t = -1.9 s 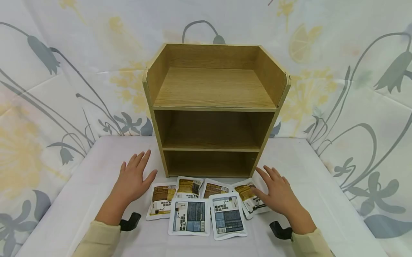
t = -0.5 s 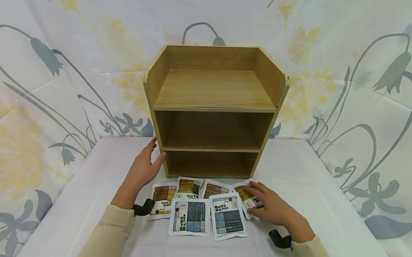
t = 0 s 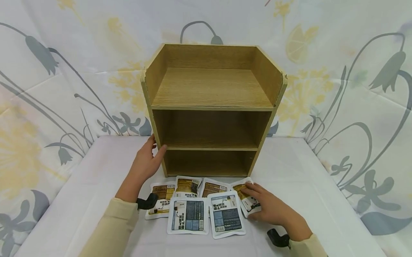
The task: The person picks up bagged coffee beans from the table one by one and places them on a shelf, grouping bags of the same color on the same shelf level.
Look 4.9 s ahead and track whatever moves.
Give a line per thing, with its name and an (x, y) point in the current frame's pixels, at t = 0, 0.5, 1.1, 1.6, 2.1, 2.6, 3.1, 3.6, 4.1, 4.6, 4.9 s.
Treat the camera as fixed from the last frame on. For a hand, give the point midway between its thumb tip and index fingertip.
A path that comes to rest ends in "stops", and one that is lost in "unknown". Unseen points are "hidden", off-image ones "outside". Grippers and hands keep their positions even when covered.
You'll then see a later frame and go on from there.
yellow and white coffee bag: (247, 197) (247, 197) (246, 196) (245, 195) (246, 193) (248, 191) (248, 182) (239, 174) (238, 162) (236, 148) (234, 140)
right hand: (245, 202) (245, 202) (244, 203) (246, 198) (250, 194) (251, 192) (248, 182) (245, 172) (245, 159) (247, 148) (245, 141)

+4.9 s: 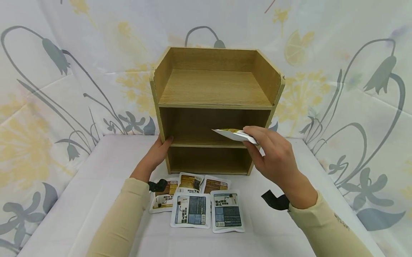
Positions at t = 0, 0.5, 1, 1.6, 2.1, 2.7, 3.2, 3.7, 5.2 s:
yellow and white coffee bag: (235, 135) (232, 124) (232, 114) (237, 106) (239, 104) (238, 97) (239, 93) (239, 91) (239, 90)
right hand: (245, 136) (243, 125) (242, 116) (245, 108) (243, 106) (237, 104) (236, 98) (235, 96) (237, 101)

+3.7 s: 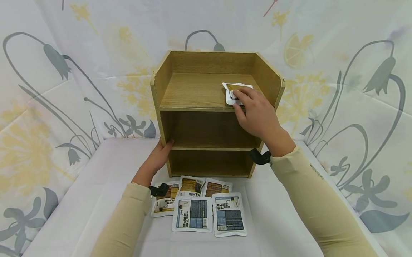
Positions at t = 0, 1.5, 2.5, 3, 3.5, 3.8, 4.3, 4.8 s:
right hand: (235, 98) (237, 103) (236, 129) (225, 144) (221, 154) (221, 157) (219, 166) (217, 177)

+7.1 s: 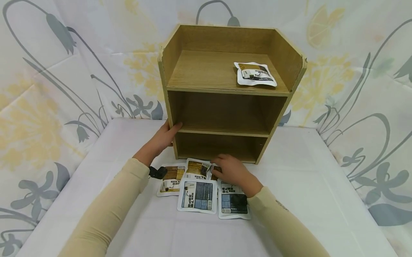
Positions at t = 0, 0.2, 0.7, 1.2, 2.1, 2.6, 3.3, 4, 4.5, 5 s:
yellow and white coffee bag: (196, 170) (196, 170) (196, 170) (195, 170) (196, 169) (197, 170) (195, 172) (196, 169) (197, 165) (200, 152)
brown and white coffee bag: (218, 172) (217, 171) (221, 175) (228, 181) stops
blue and white coffee bag: (198, 196) (198, 196) (198, 196) (198, 196) (198, 196) (199, 205) stops
right hand: (212, 168) (210, 167) (202, 165) (196, 168) (192, 174) (192, 177) (191, 179) (196, 171) (202, 160) (205, 149)

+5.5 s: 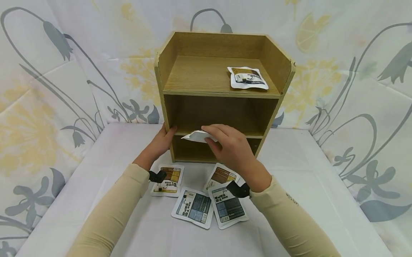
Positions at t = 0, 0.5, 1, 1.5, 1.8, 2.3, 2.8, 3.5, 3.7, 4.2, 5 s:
yellow and white coffee bag: (199, 137) (197, 124) (195, 109) (196, 97) (196, 93) (197, 91) (197, 85) (197, 78) (197, 77) (197, 75) (200, 74)
right hand: (206, 135) (208, 122) (206, 111) (209, 99) (206, 95) (201, 93) (197, 91) (195, 85) (194, 84) (194, 81) (199, 96)

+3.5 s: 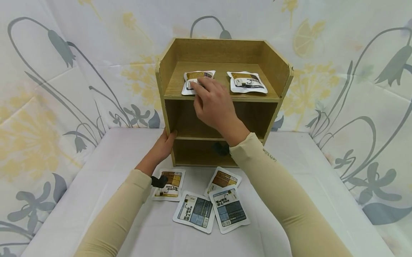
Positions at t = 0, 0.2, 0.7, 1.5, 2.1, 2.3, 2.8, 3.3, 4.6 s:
right hand: (196, 89) (195, 88) (194, 86) (199, 100) (207, 126) (209, 133) (214, 148) (217, 164) (224, 205)

